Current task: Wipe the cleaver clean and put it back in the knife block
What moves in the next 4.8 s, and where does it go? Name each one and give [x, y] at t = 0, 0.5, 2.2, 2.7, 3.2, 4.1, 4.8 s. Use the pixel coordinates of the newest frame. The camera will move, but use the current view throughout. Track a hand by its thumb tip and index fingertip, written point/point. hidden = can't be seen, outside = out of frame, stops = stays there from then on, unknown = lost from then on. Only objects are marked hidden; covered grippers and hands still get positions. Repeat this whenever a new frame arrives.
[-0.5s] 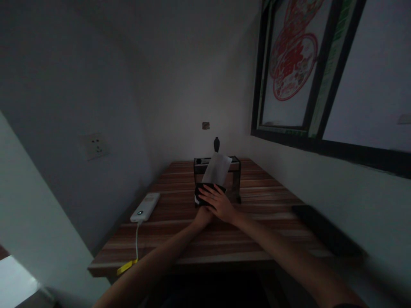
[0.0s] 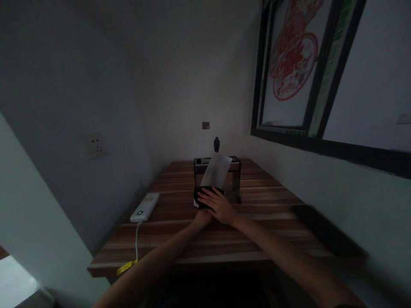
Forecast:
black cleaning cloth: [205, 196] [212, 180] [209, 190] [206, 197] [211, 181] [218, 158] [211, 182]
right hand: [205, 210]/[197, 200] [210, 191]/[203, 182] [208, 203]/[200, 193] [206, 211]/[198, 200] [210, 193]/[204, 182] [216, 169]/[211, 159] [210, 195]/[203, 185]

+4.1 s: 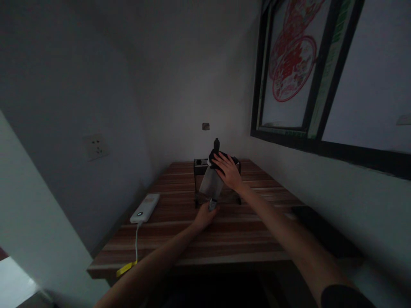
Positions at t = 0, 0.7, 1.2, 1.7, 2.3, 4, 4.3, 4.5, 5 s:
steel cleaver: [213, 179] [215, 171] [214, 177] [213, 178] [213, 179] [214, 177] [215, 175] [217, 166] [213, 179]
black cleaning cloth: [218, 159] [211, 183] [206, 197] [211, 180] [217, 161] [206, 196] [208, 189] [212, 177] [210, 183]
right hand: [216, 170]/[211, 160] [210, 196]/[203, 186] [205, 211]/[198, 201] unknown

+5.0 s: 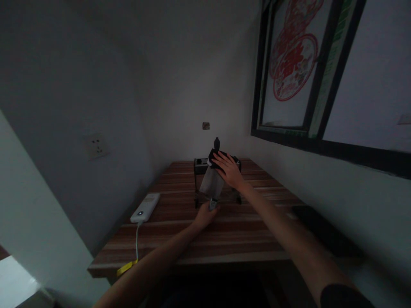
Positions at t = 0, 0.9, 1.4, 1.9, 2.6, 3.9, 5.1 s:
black cleaning cloth: [210, 182] [207, 192] [206, 196] [210, 184] [218, 160] [207, 193] [220, 169]

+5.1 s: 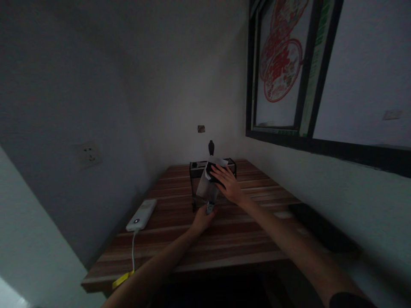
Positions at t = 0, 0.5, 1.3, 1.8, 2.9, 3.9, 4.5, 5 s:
steel cleaver: [207, 184] [210, 183] [220, 155] [225, 124] [214, 139] [213, 143] [216, 157] [218, 175]
black cleaning cloth: [215, 172] [222, 202] [219, 213] [220, 213] [220, 212] hidden [219, 213] [218, 213]
left hand: [216, 210]/[214, 213] [210, 214]/[212, 212] [207, 181]/[208, 174] [213, 117]/[211, 111] [219, 122]/[218, 120] [221, 127]/[221, 125] [220, 150]/[220, 146] [221, 159]/[220, 155]
right hand: [216, 183]/[209, 173] [231, 203]/[225, 194] [223, 211]/[217, 204] stops

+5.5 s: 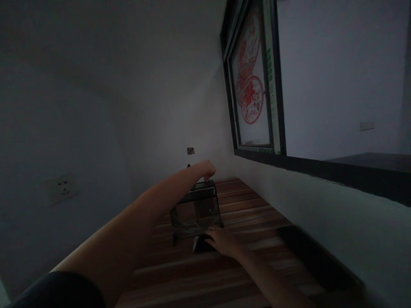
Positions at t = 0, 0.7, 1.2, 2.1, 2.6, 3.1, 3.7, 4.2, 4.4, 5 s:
steel cleaver: [206, 198] [207, 198] [203, 197] [203, 197] [203, 197] [203, 197] [203, 198] [216, 189] [228, 186] [249, 191]
black cleaning cloth: [204, 244] [205, 243] [231, 225] [257, 247] stops
black-framed knife block: [195, 210] [195, 210] [195, 210] [195, 210] [195, 210] [195, 209] [196, 208] [210, 200] [222, 198] [242, 203]
left hand: [206, 182]/[205, 180] [210, 176]/[212, 173] [194, 224]/[200, 222] [198, 256]/[204, 256] [163, 214]/[160, 204] [176, 215]/[176, 200] [177, 212]/[179, 197] [191, 203]/[190, 189] [204, 200]/[201, 187] [223, 204]/[219, 190]
right hand: [206, 241]/[202, 236] [207, 240]/[204, 236] [234, 222]/[227, 217] [258, 252]/[251, 244] [257, 258]/[247, 246] [220, 203]/[218, 191] [217, 204]/[212, 192] [230, 192]/[226, 184] [243, 189]/[239, 184] [262, 195]/[259, 189]

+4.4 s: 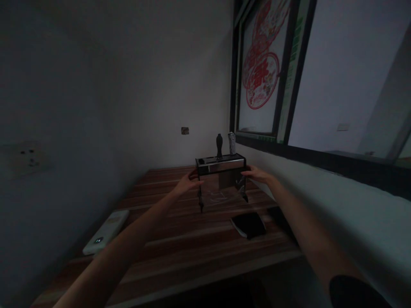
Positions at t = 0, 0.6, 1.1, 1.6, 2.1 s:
steel cleaver: [229, 170] [247, 176] stops
black-framed knife block: [222, 181] [239, 186] stops
left hand: [204, 182]/[200, 169] [222, 186]/[218, 173] [222, 188]/[218, 174] [192, 188]/[194, 189] [193, 216]/[192, 218]
right hand: [241, 174]/[237, 168] [257, 180]/[254, 174] [257, 182]/[254, 176] [275, 174]/[269, 173] [185, 223]/[189, 231]

